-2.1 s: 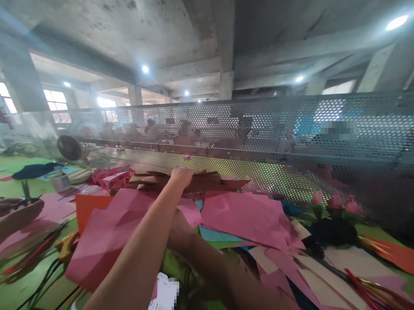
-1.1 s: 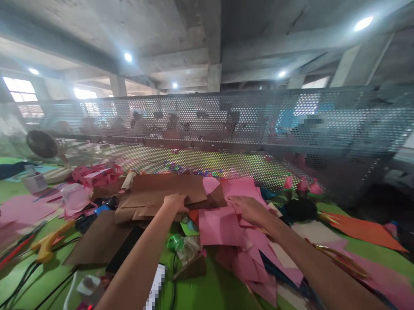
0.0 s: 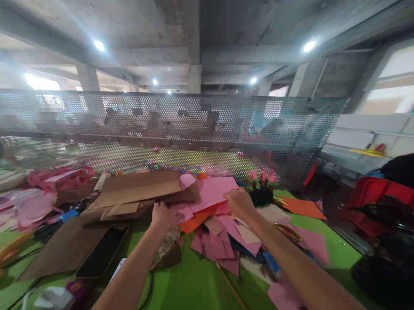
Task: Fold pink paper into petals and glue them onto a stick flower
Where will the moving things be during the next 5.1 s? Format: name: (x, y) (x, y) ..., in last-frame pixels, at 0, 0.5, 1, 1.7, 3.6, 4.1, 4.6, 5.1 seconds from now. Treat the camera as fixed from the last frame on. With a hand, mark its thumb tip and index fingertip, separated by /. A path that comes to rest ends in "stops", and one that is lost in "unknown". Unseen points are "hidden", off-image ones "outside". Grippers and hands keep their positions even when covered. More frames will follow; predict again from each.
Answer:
large pink paper sheet: (215, 192) (233, 180) (295, 213) hidden outside outside outside hidden
smaller pink paper sheet: (182, 212) (170, 218) stops
left hand: (177, 216)/(175, 208) (218, 274)/(225, 261) (241, 265)/(240, 261) outside/(159, 259) outside unknown
right hand: (223, 200)/(222, 194) (266, 177)/(260, 174) (325, 223)/(316, 222) outside outside/(260, 304) outside/(261, 288) (255, 292)/(264, 296) (247, 286)/(244, 279)

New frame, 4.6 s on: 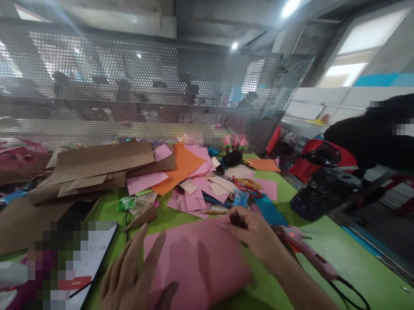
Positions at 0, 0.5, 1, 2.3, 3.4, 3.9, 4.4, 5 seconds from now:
large pink paper sheet: (197, 263) (207, 256) (207, 255) (209, 230) (197, 285) (202, 284) (198, 282) (197, 285)
left hand: (164, 271)/(162, 233) (198, 220)/(204, 226) (198, 226)/(203, 233) (173, 206)/(167, 207) (151, 254)/(161, 240) outside/(192, 270) outside/(195, 271) outside/(194, 273)
right hand: (222, 224)/(229, 225) (214, 219)/(213, 216) (214, 219)/(217, 224) (243, 196)/(242, 196) (219, 235)/(221, 242) (220, 234)/(222, 241) (237, 278)/(223, 251) outside

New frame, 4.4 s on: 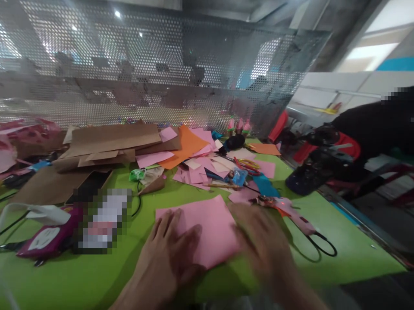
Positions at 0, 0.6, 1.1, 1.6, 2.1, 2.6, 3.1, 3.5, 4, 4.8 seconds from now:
large pink paper sheet: (201, 232) (200, 234) (197, 236) (206, 229) (191, 231) (199, 232) (191, 228) (189, 236) (201, 239) (202, 230)
left hand: (195, 264)/(199, 225) (196, 262)/(198, 227) (197, 265)/(199, 226) (195, 225)/(200, 199) (211, 210)/(214, 210) (190, 232)/(198, 210) (192, 245)/(190, 211) (172, 222)/(174, 201) (176, 216)/(176, 217) (172, 207)/(176, 209)
right hand: (233, 224)/(223, 206) (248, 295)/(232, 261) (210, 235)/(201, 210) (242, 209)/(224, 200) (233, 216)/(213, 210) (220, 218)/(209, 205) (209, 237)/(201, 210) (209, 243)/(203, 209) (224, 204)/(227, 184) (228, 203)/(243, 212)

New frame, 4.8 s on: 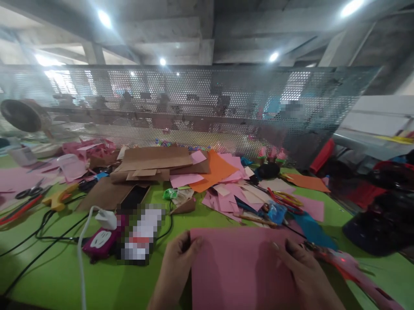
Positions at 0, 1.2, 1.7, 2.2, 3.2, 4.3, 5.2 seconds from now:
large pink paper sheet: (238, 271) (231, 269) hidden hidden (236, 256) (234, 258) (237, 258)
left hand: (205, 237)/(206, 240) (223, 299)/(236, 274) unknown
right hand: (266, 245)/(284, 261) outside/(228, 295) (333, 289)/(310, 269) (269, 223)/(262, 219) (238, 202)/(239, 196) (227, 191)/(228, 185) (244, 176)/(230, 176)

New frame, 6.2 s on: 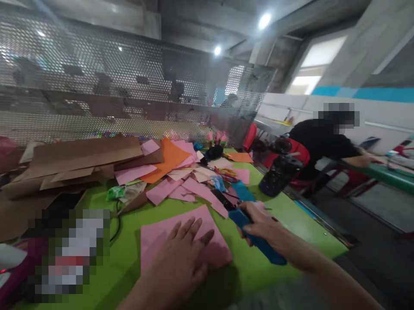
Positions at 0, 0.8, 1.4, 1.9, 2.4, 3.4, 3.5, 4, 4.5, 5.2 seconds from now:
blue utility knife: (214, 205) (254, 262) (254, 264) (257, 268) (258, 269) (246, 271) (246, 272) (241, 273) (240, 279) (230, 280)

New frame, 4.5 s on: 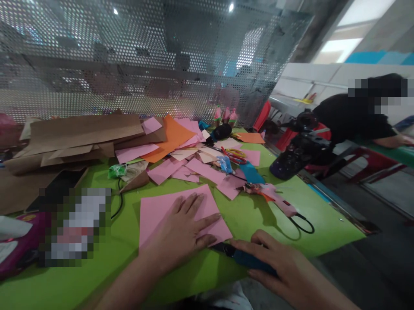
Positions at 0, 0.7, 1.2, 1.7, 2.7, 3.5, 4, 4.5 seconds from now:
blue utility knife: (245, 258) (234, 258) (232, 260) (227, 265) (211, 269) (189, 274) (183, 278) (174, 296)
left hand: (215, 239)/(220, 215) (202, 237)/(210, 215) (201, 238)/(208, 216) (203, 238)/(210, 216) (186, 241)/(196, 217) (181, 235)/(194, 215) stops
right hand: (249, 266)/(229, 243) (243, 266)/(225, 240) (239, 271)/(221, 247) (234, 276)/(216, 251) (221, 278)/(201, 253) (204, 284)/(181, 258) (197, 289)/(176, 264) (190, 295)/(165, 269)

